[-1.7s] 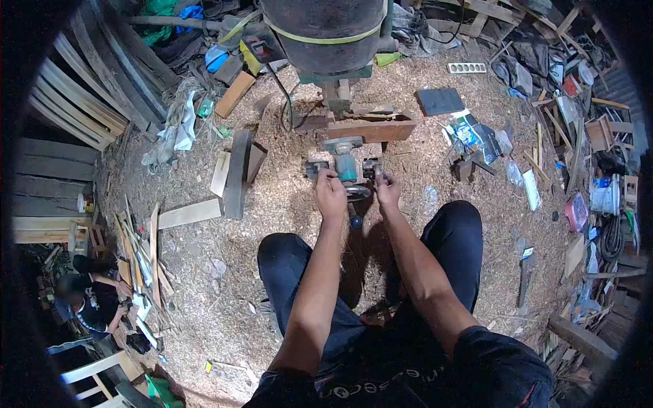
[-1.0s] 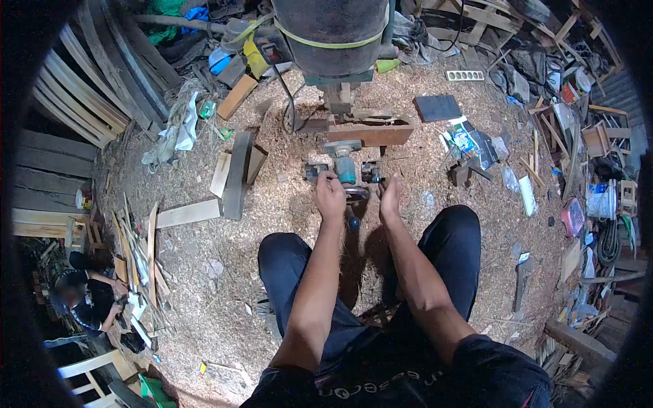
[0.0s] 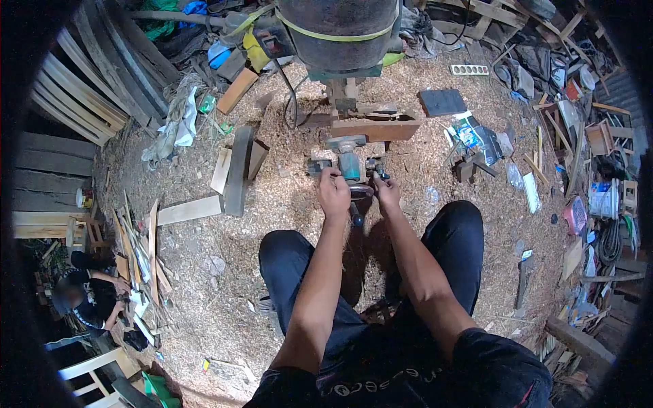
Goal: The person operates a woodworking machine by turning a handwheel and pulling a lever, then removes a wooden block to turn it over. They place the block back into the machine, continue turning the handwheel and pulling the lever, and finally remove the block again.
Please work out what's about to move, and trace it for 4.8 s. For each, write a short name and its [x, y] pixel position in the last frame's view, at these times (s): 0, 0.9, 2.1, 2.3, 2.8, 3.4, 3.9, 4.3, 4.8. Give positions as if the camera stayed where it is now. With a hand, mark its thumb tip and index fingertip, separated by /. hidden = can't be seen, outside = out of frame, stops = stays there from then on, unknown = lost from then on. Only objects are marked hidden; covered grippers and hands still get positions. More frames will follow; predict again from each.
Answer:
right hand: [375, 173]/[375, 179] [390, 178]/[399, 177] [376, 177]/[383, 177] [381, 174]/[381, 174] [383, 175]/[387, 179] [399, 185]/[395, 191] [377, 201]/[388, 188] [384, 193]/[399, 178] [378, 202]/[395, 186]

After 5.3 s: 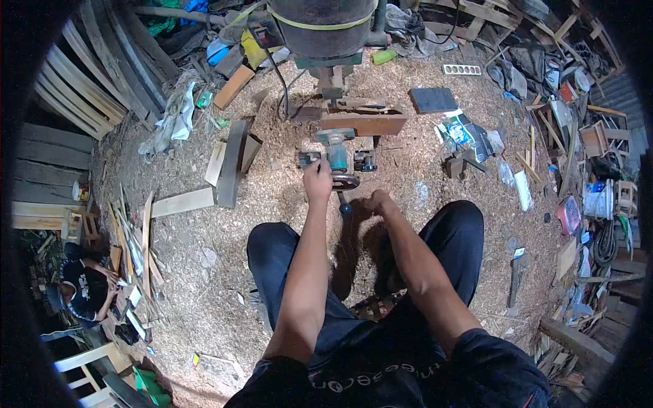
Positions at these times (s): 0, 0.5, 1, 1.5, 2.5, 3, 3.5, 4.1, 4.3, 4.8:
left hand: [325, 160]/[328, 170] [324, 162]/[328, 171] [324, 163]/[328, 169] [324, 162]/[328, 172] [310, 170]/[323, 176] [321, 165]/[325, 171] [325, 165]/[324, 175] [299, 149]/[324, 135] [304, 170]/[319, 169] [302, 163]/[318, 155]
right hand: [365, 194]/[382, 169] [359, 188]/[380, 159] [358, 196]/[376, 162] [358, 195]/[367, 179] [345, 168]/[346, 178] [358, 172]/[353, 182] [359, 169]/[349, 174] [369, 178]/[374, 181] [355, 171]/[364, 171] [362, 185]/[372, 185]

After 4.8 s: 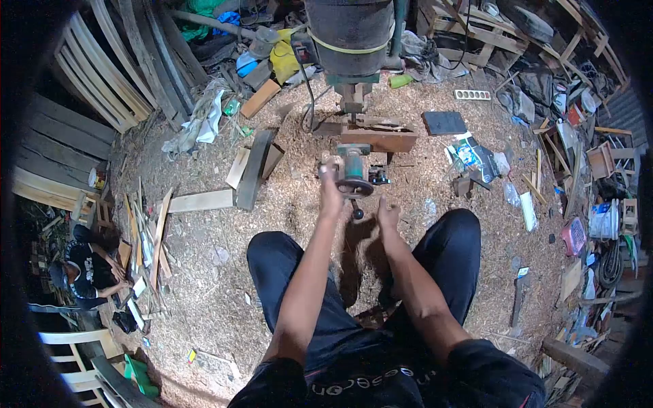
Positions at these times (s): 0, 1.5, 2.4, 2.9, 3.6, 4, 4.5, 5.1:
slotted wooden block: [379, 137] [379, 138] [416, 150] [373, 170] [349, 189] [362, 165] [347, 157] [367, 166]
left hand: [323, 168]/[337, 163] [338, 137]/[334, 138] [367, 159]/[367, 153] [324, 214]/[295, 171] [296, 234]/[265, 186] [322, 225]/[289, 175] [315, 198]/[283, 160] [329, 206]/[304, 168]
right hand: [375, 196]/[384, 197] [399, 148]/[420, 150] [447, 160]/[463, 150] [441, 219]/[461, 160] [408, 232]/[432, 184] [411, 190]/[424, 150] [400, 171]/[415, 124] [417, 180]/[432, 147]

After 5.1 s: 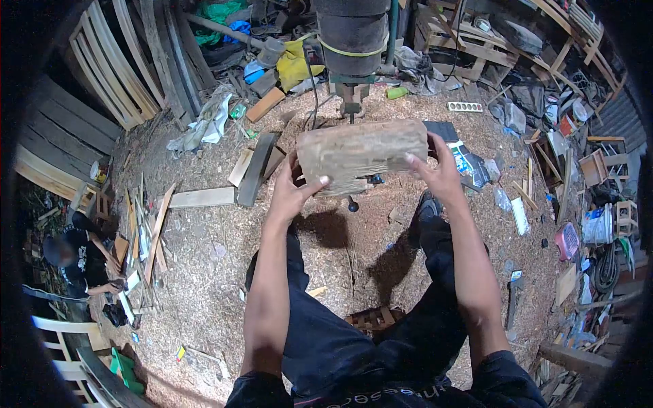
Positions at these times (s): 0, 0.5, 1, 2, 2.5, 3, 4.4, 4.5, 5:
slotted wooden block: [362, 152] [363, 162] [362, 161] [360, 173] [369, 184] [374, 165] [392, 135] [388, 133] [372, 132]
left hand: [328, 180]/[308, 149] [324, 163]/[312, 151] [324, 189]/[305, 146] [316, 163]/[313, 166] [333, 201]/[324, 165] [320, 181]/[309, 155] [368, 144]/[356, 130] [369, 142]/[358, 129] [349, 140]/[334, 132]
right hand: [405, 158]/[418, 134] [406, 157]/[422, 137] [404, 176]/[416, 139] [406, 166]/[413, 149] [402, 203]/[407, 164] [410, 186]/[414, 155] [407, 150]/[424, 130] [404, 145]/[419, 131] [397, 140]/[405, 132]

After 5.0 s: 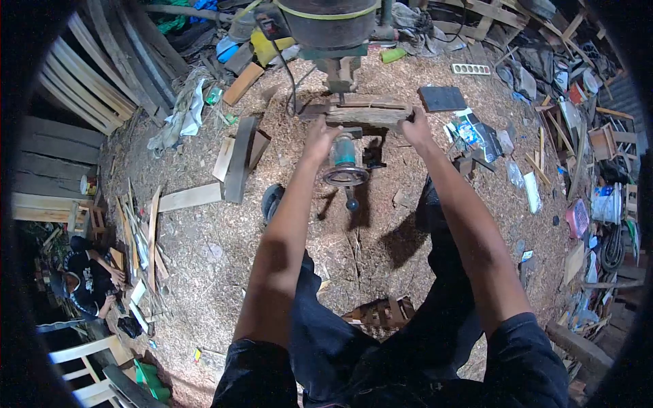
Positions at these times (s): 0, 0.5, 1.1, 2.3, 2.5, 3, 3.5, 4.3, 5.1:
slotted wooden block: [368, 111] [356, 111] stops
left hand: [340, 126]/[321, 114] [333, 138]/[324, 122] [332, 144]/[312, 123] [344, 152]/[341, 161] [322, 148]/[332, 155] [314, 159]/[323, 167] [300, 147]/[314, 154] [309, 141]/[313, 144] [329, 141]/[330, 143]
right hand: [400, 119]/[409, 107] [388, 117]/[399, 104] [387, 121]/[401, 104] [366, 161]/[359, 169] [366, 165]/[360, 170] [348, 159]/[350, 161] [327, 147]/[323, 147] [360, 137]/[363, 135] [376, 145]/[374, 145]

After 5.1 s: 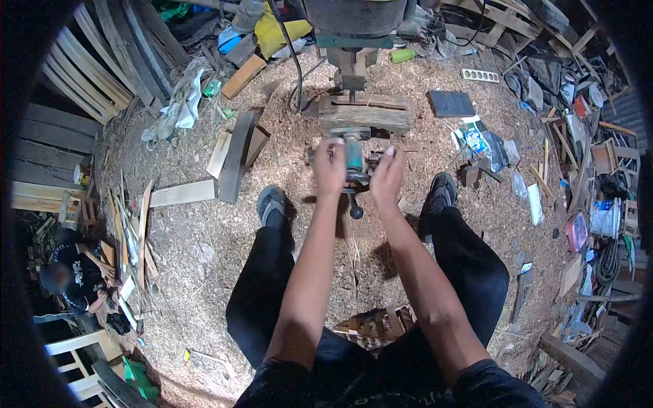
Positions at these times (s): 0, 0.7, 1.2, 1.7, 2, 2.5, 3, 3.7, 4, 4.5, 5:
left hand: [336, 143]/[336, 145] [335, 144]/[332, 142] [311, 152]/[317, 152] [301, 174]/[309, 172] [335, 145]/[333, 144] [319, 151]/[319, 156] [315, 161]/[315, 161] [315, 155]/[320, 154] [329, 150]/[332, 145] [328, 146]/[330, 145] [316, 155]/[324, 152]
right hand: [388, 150]/[385, 149] [381, 158]/[382, 155] [357, 150]/[350, 145] [320, 166]/[311, 150] [390, 155]/[388, 153] [379, 141]/[371, 141] [355, 152]/[352, 143] [353, 147]/[357, 136] [370, 154]/[367, 146] [375, 155]/[374, 149] [377, 156]/[376, 151]

